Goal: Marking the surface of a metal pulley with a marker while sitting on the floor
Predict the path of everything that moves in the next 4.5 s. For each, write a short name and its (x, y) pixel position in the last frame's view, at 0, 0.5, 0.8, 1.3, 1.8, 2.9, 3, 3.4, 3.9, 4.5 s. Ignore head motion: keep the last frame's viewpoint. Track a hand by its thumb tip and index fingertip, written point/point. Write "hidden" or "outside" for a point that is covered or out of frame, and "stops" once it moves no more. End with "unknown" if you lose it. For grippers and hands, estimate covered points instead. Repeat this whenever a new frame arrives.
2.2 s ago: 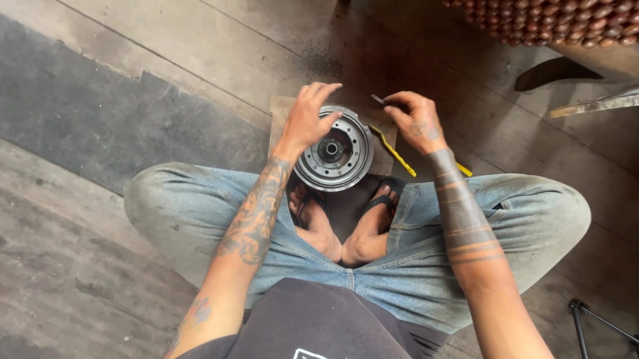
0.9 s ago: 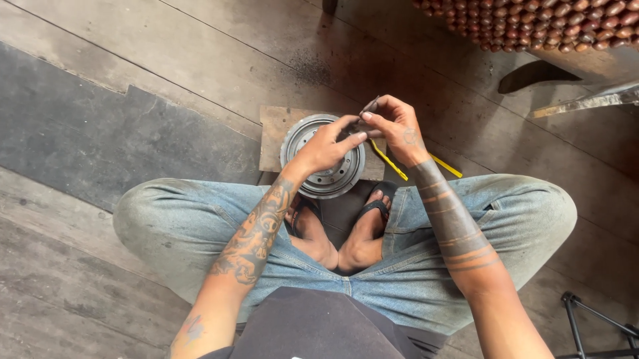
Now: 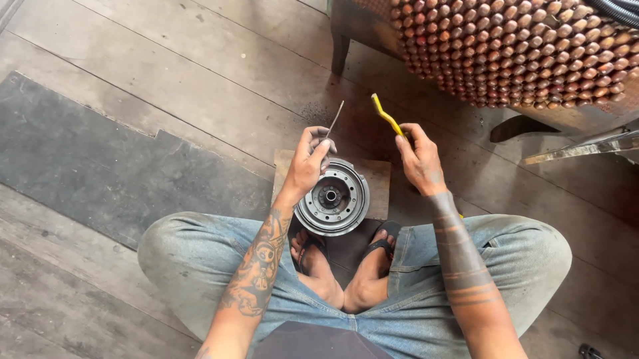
thin metal tool with dark handle: (326, 138) (337, 149) (345, 145) (343, 144) (345, 149) (287, 126) (287, 126) (289, 129) (295, 134) (343, 147)
yellow wire brush with bent neck: (393, 123) (387, 147) (398, 146) (434, 138) (408, 152) (348, 169) (353, 162) (371, 157) (384, 160) (377, 185)
left hand: (324, 141)/(327, 133) (338, 159)/(343, 145) (336, 151)/(345, 149) (332, 151)/(341, 149) (334, 154)/(344, 153) (299, 130)/(294, 131) (301, 130)/(294, 131) (302, 135)/(295, 136) (309, 142)/(299, 140) (342, 154)/(346, 152)
right hand: (401, 139)/(398, 131) (397, 157)/(394, 151) (407, 156)/(404, 148) (436, 148)/(439, 142) (410, 160)/(407, 152) (358, 177)/(358, 174) (367, 169)/(365, 165) (380, 166)/(380, 162) (392, 166)/(393, 160) (373, 172)/(378, 165)

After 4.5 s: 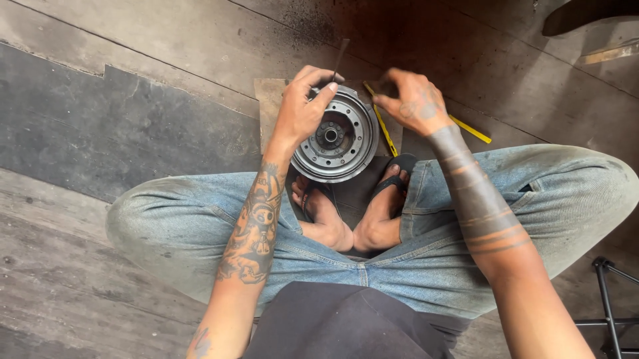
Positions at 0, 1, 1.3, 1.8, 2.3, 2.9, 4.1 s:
thin metal tool with dark handle: (333, 76) (379, 77) (377, 85) (375, 95) (388, 92) (386, 95) (373, 106)
left hand: (333, 88)/(340, 82) (317, 95)/(308, 67) (298, 136)/(284, 120) (293, 138)/(286, 120) (298, 138)/(287, 119) (296, 139)/(285, 119) (298, 142)/(290, 122)
right hand: (379, 102)/(386, 88) (368, 84)/(367, 83) (371, 91)/(370, 91) (368, 103)/(364, 99) (378, 96)/(370, 102) (376, 100)/(368, 105) (368, 114)/(362, 108)

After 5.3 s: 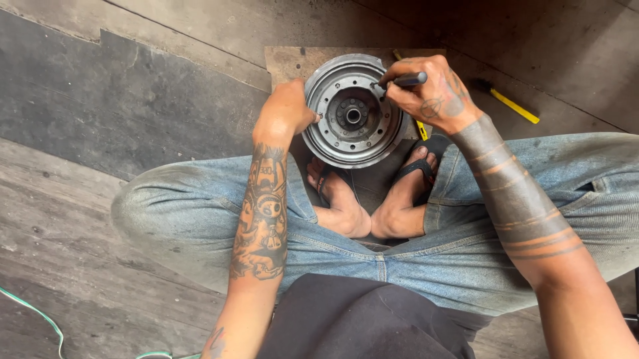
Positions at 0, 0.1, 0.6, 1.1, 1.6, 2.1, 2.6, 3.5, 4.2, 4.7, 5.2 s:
thin metal tool with dark handle: (401, 81) (402, 82) (396, 85) (398, 83) (402, 81) (401, 81) (400, 83) (398, 87) (405, 80) (396, 88) (398, 99)
right hand: (391, 90)/(386, 81) (392, 91)/(386, 82) (389, 94)/(383, 85) (390, 94)/(385, 84) (393, 92)/(386, 85) (393, 91)/(388, 83) (394, 94)/(386, 85) (391, 96)/(384, 84) (396, 90)/(390, 88) (388, 98)/(386, 91) (395, 110)/(385, 94)

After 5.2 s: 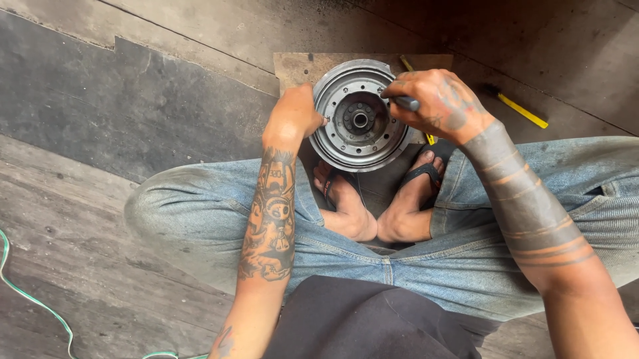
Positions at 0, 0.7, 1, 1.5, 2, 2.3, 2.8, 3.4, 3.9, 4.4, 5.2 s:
thin metal tool with dark handle: (401, 101) (397, 94) (393, 91) (402, 89) (402, 91) (409, 85) (406, 103) (401, 115) (406, 93) (405, 95) (479, 48)
left hand: (319, 123)/(309, 104) (317, 124)/(304, 98) (320, 120)/(306, 97) (320, 120)/(306, 96) (322, 120)/(307, 96) (322, 121)/(308, 94) (321, 121)/(308, 94) (323, 122)/(309, 95) (319, 121)/(312, 98) (316, 122)/(309, 99) (397, 67)/(403, 55)
right hand: (399, 111)/(388, 96) (385, 102)/(385, 96) (383, 97)/(386, 95) (388, 95)/(391, 90) (389, 95)/(387, 93) (398, 93)/(394, 88) (392, 108)/(396, 103) (388, 113)/(396, 113) (401, 104)/(392, 91) (399, 103)/(390, 91) (462, 62)/(439, 58)

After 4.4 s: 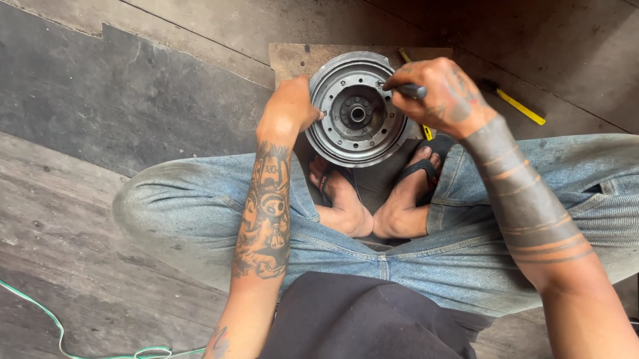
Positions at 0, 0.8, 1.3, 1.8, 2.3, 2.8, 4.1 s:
thin metal tool with dark handle: (405, 90) (482, 42) (489, 22) (466, 45) (473, 33) (457, 43) (453, 33)
left hand: (315, 117)/(307, 95) (399, 61)/(406, 48) (345, 16)/(337, 19) (391, 56)/(398, 11) (402, 64)/(396, 38) (402, 66)/(401, 57) (397, 63)/(396, 50)
right hand: (399, 98)/(390, 86) (464, 55)/(442, 51) (481, 30)/(455, 19) (448, 56)/(426, 47) (465, 39)/(446, 31) (449, 50)/(435, 39) (439, 41)/(430, 35)

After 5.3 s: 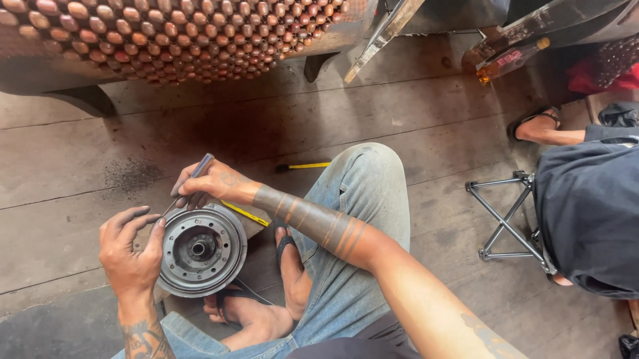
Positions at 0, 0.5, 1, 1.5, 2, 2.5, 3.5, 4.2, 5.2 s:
thin metal tool with dark handle: (189, 183) (190, 183) (203, 168) (191, 202) (185, 219) (185, 226) (180, 224) (190, 226) (188, 228)
left hand: (161, 224)/(156, 218) (163, 222)/(159, 220) (133, 237)/(138, 242) (143, 259)/(103, 247) (162, 267)/(128, 243) (162, 270)/(133, 241) (162, 269)/(135, 241) (167, 266)/(141, 245) (164, 267)/(138, 245)
right hand: (187, 189)/(177, 195) (189, 188)/(181, 193) (190, 181)/(187, 177) (188, 215)/(178, 216) (183, 230)/(178, 226) (186, 234)/(173, 234) (178, 233)/(175, 229) (187, 238)/(189, 232) (183, 239)/(180, 235)

